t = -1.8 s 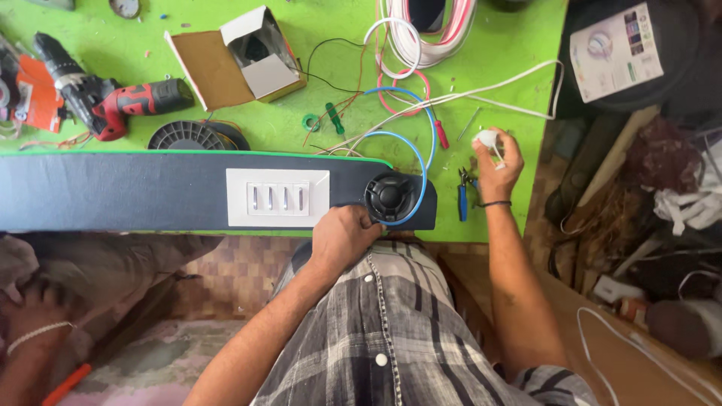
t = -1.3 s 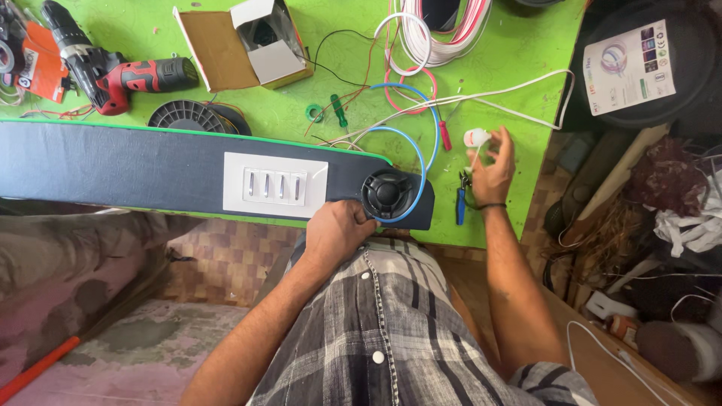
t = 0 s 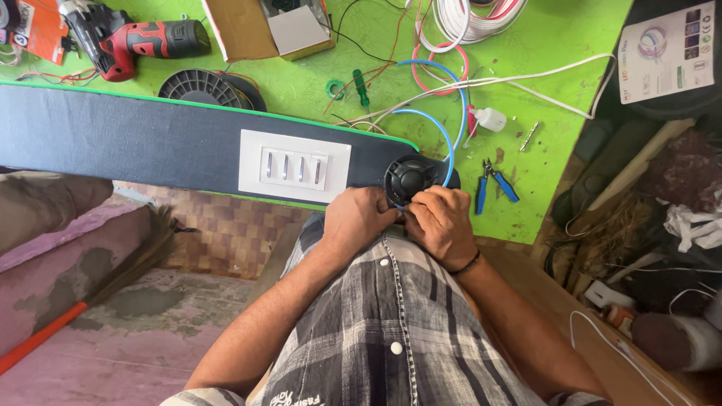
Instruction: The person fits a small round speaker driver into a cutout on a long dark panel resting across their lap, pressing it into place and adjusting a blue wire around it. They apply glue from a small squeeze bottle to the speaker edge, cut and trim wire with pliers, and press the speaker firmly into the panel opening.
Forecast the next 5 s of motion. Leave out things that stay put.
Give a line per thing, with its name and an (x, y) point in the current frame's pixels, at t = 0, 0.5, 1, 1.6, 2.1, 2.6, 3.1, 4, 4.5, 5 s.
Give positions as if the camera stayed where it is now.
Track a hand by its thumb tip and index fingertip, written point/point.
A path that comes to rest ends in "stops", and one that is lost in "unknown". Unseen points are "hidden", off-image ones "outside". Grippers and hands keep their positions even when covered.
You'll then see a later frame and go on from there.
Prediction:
curved blue flexible LED strip: (450, 149) (452, 168) (441, 200) (432, 212) (451, 172) (456, 176) (454, 178) (433, 200) (429, 188) (435, 176)
left hand: (397, 215)/(379, 215) (331, 176)/(326, 166) (371, 183)/(388, 160) (425, 193)/(432, 194) (380, 242)/(400, 223) (391, 231)/(402, 219) (403, 200)/(410, 185) (423, 173)/(424, 174) (419, 159)/(424, 158) (360, 139)/(349, 137)
right hand: (408, 217)/(410, 207) (407, 228)/(408, 219) (404, 251)/(399, 236) (395, 242)/(395, 234) (410, 232)/(411, 221) (415, 231)/(431, 223) (414, 233)/(437, 223) (403, 230)/(427, 220) (414, 221)/(432, 214) (406, 222)/(434, 207)

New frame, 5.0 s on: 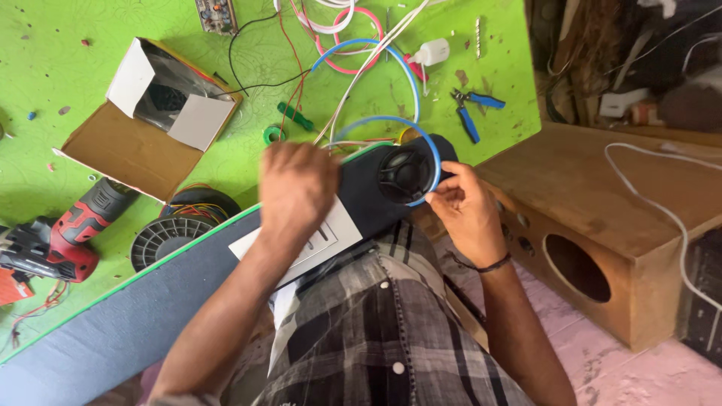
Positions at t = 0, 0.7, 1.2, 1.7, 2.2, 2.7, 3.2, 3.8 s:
small white glue squeeze bottle: (432, 52) (432, 52) (497, 34) (491, 147) (475, 165) (463, 174) (459, 169) (455, 171)
curved blue flexible LED strip: (420, 131) (405, 114) (409, 101) (410, 107) stops
left hand: (337, 159)/(326, 164) (402, 240)/(389, 221) (427, 195)/(420, 190) (441, 206)/(427, 201) (434, 205)/(435, 191) (436, 206)/(447, 190) (442, 205)/(447, 188) (443, 204)/(448, 188)
right hand: (427, 195)/(441, 164) (453, 53)/(457, 19) (492, 47)/(484, 15) (507, 150)/(478, 136) (485, 177)/(463, 150) (475, 186)/(451, 164) (479, 174)/(454, 163) (471, 177)/(452, 157)

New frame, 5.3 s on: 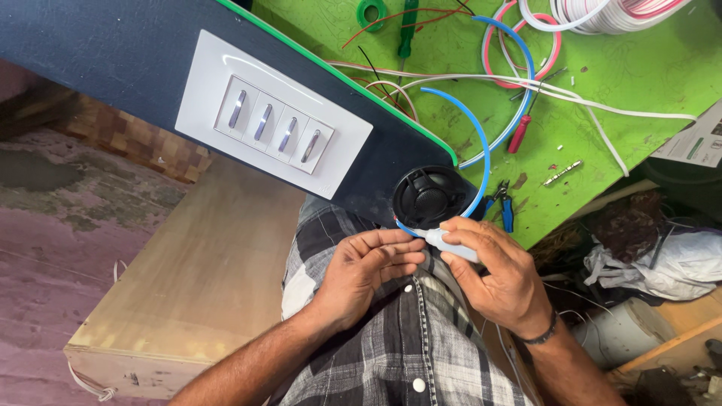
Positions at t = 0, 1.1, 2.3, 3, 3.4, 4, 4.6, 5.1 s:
small white glue squeeze bottle: (453, 245) (461, 243) (570, 157) stops
curved blue flexible LED strip: (486, 149) (486, 149) (486, 149) (496, 149) (496, 155) (491, 159) (488, 160) (481, 164)
left hand: (393, 244)/(410, 238) (392, 245)/(409, 238) (382, 224)/(398, 212) (385, 233)/(400, 219) (395, 232)/(386, 211) (393, 231)/(403, 202) (392, 230)/(403, 200) (393, 208)/(407, 172)
right hand: (445, 254)/(450, 235) (452, 255)/(464, 232) (506, 209)/(513, 213) (452, 199)/(455, 218) (451, 202)/(457, 223) (437, 215)/(452, 221) (418, 232)/(425, 229) (421, 221)/(421, 212)

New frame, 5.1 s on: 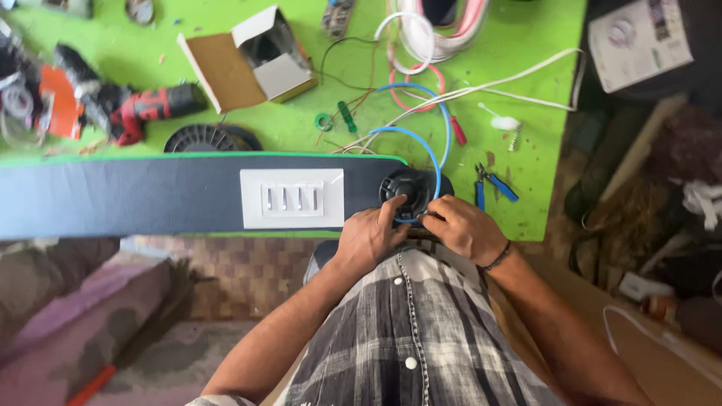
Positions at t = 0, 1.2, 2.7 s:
left hand: (408, 227)/(400, 196) (406, 230)/(403, 202) (406, 239)/(398, 240)
right hand: (433, 225)/(427, 218) (441, 244)/(431, 224) (429, 227)/(437, 221)

